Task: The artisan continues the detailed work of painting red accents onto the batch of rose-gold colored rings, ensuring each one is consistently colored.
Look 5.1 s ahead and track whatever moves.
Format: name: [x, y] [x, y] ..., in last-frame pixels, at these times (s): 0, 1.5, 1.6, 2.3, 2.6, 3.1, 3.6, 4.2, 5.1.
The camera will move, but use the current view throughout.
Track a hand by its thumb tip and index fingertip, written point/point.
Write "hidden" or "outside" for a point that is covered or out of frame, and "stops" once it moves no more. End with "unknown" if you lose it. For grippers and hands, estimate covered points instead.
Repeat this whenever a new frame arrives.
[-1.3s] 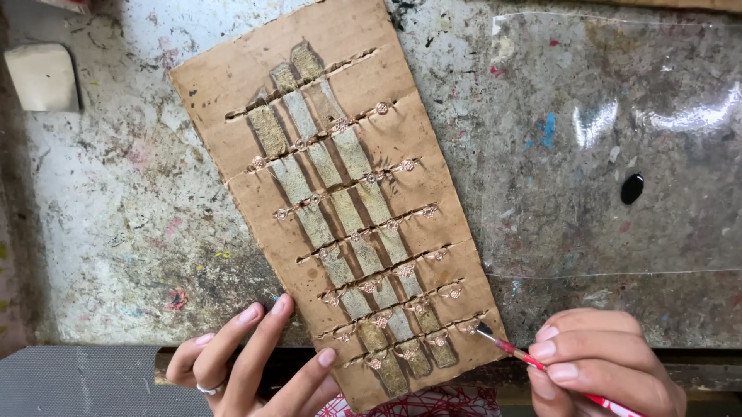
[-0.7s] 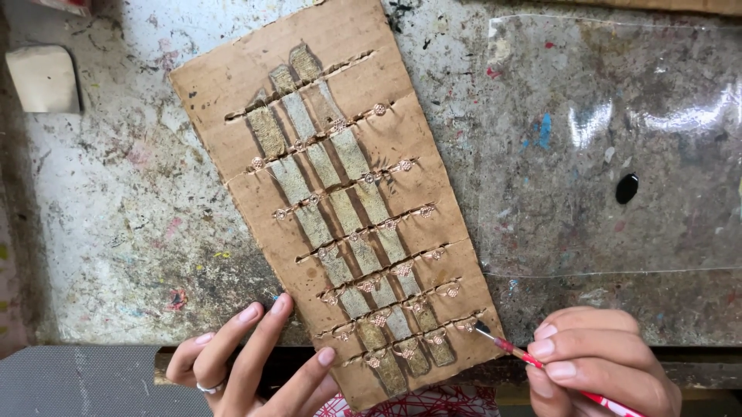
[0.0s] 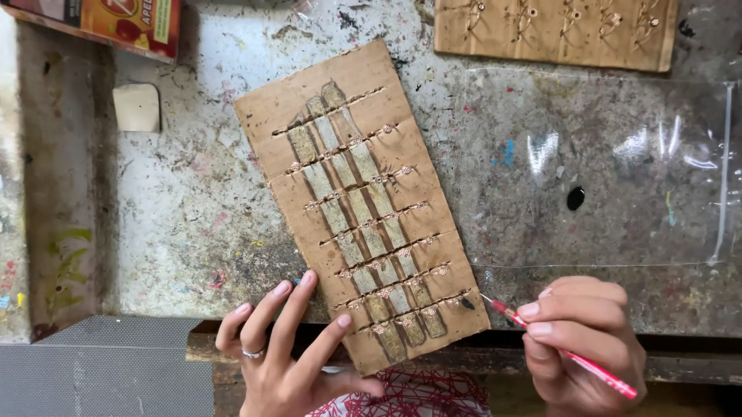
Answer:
red fine-tipped painting tool: [561, 346] [554, 335] [553, 334] [553, 335] [553, 335] [661, 261] [659, 254] [578, 352] [548, 346]
left hand: [390, 394]/[346, 317] [388, 368]/[350, 317] [389, 370]/[350, 317] [387, 368]/[351, 317] [387, 369]/[349, 317] [378, 362]/[350, 316] [385, 367]/[351, 316] [376, 373]/[350, 321] [369, 367]/[347, 323]
right hand: [535, 342]/[536, 332] [524, 326]/[538, 322] [523, 327]/[538, 323] [525, 326]/[540, 322] [524, 329]/[540, 325] [639, 243]/[661, 252] [634, 236]/[659, 240] [555, 343]/[568, 342] [521, 335]/[534, 333]

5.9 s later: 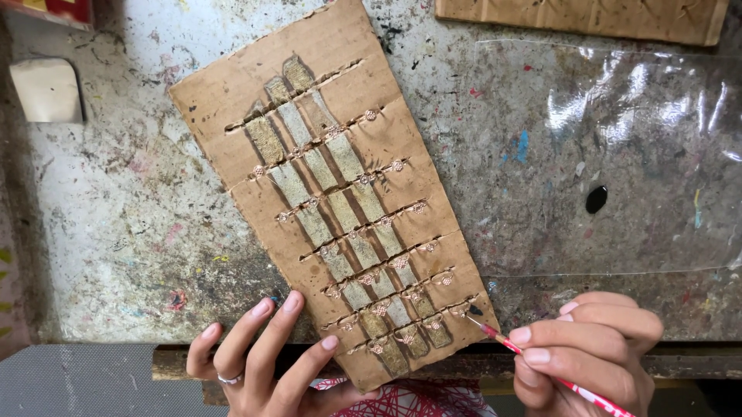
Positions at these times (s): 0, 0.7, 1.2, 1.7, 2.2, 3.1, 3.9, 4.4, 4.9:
slotted cardboard holder with rose-gold rings: [339, 193] [348, 191] [368, 197] [378, 195] [388, 199] [401, 184] stops
red fine-tipped painting tool: [555, 372] [581, 370] [681, 269] [685, 265] [691, 278] [558, 383] [540, 379] stops
left hand: [364, 391]/[327, 338] [359, 393]/[327, 339] [322, 382]/[311, 336] [313, 363]/[305, 333] [314, 372]/[306, 336] [335, 369]/[320, 338] stops
right hand: [525, 363]/[537, 356] [569, 364]/[594, 363] [657, 255]/[684, 261] [661, 249]/[688, 258] [669, 263]/[698, 271] [533, 382]/[535, 374] [514, 377]/[519, 372] stops

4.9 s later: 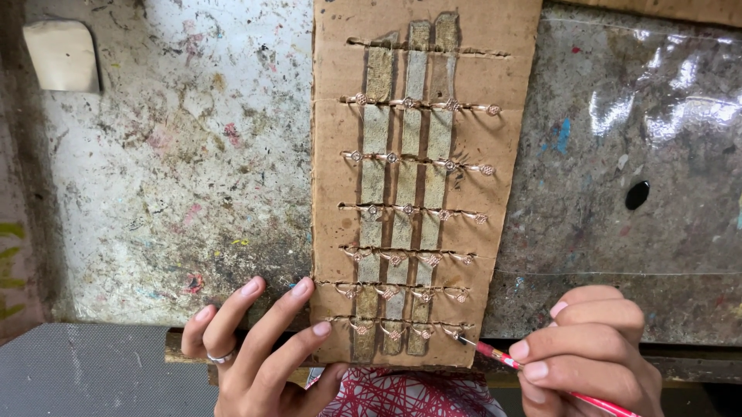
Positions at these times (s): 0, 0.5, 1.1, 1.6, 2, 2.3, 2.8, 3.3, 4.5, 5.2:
slotted cardboard holder with rose-gold rings: [419, 171] [416, 170] [416, 177] [413, 179] [413, 180] [413, 181] [412, 182] [412, 185] [412, 186] [407, 181]
red fine-tipped painting tool: [554, 379] [564, 381] [553, 392] [547, 392] [547, 389] [547, 389] [546, 391] [546, 392] [543, 394] [638, 356]
left hand: [341, 361]/[324, 328] [418, 388]/[414, 360] [441, 325]/[437, 330] [442, 323]/[433, 326] [439, 325]/[435, 327] [440, 326]/[435, 327] [436, 326]/[434, 330] [438, 332]/[435, 329] [439, 335]/[433, 332] [436, 314]/[436, 325]
right hand: [528, 375]/[534, 371] [555, 389]/[552, 380] [532, 383]/[553, 382] [522, 381]/[544, 380] [520, 379]/[540, 376] [520, 380]/[540, 377] [521, 385]/[540, 379] [523, 385]/[540, 384] [522, 389]/[543, 386] [608, 338]/[640, 347]

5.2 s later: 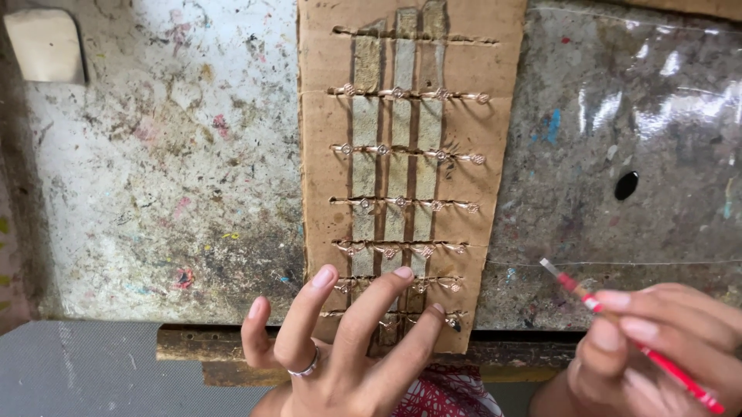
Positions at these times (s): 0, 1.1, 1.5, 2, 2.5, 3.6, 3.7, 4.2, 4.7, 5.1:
slotted cardboard holder with rose-gold rings: [403, 166] [371, 150] stops
red fine-tipped painting tool: [635, 338] [714, 239] [739, 326] [570, 363] [559, 359] stops
left hand: [434, 299]/[433, 311] [466, 288]/[461, 293] [467, 286]/[461, 291] [456, 288]/[456, 293] stops
right hand: [606, 321]/[638, 329] [697, 228]/[724, 228] [723, 324]/outside [535, 355]/[562, 352] [521, 347]/[533, 340] [517, 350]/[529, 340] [515, 350]/[528, 340] [514, 350]/[528, 342] [517, 350]/[528, 342] [521, 348]/[531, 339]

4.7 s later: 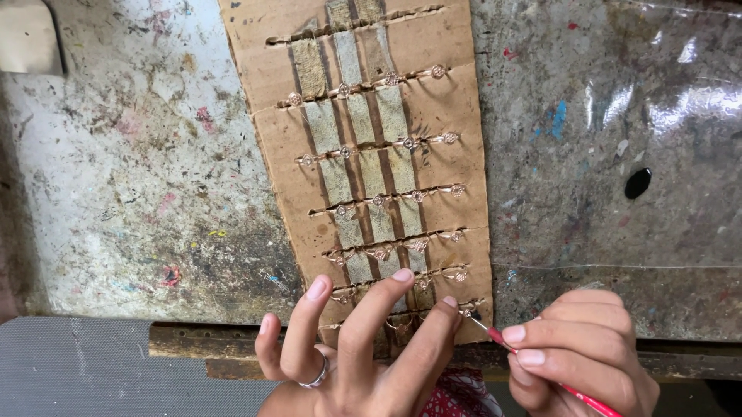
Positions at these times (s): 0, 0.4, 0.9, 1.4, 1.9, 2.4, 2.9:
red fine-tipped painting tool: [553, 375] [556, 374] [557, 373] [566, 374] [586, 368] [478, 410] [566, 408]
left hand: [449, 301]/[448, 303] [450, 300]/[449, 303] [450, 300]/[449, 303] [452, 309]/[447, 298] [362, 363]/[311, 365] [286, 351]/[233, 327] [314, 353]/[246, 324]
right hand: [515, 366]/[528, 358] [521, 364]/[531, 354] [517, 361]/[530, 353] [539, 368]/[551, 360] [568, 352]/[583, 353] [455, 402]/[470, 403] [543, 412]/[542, 388]

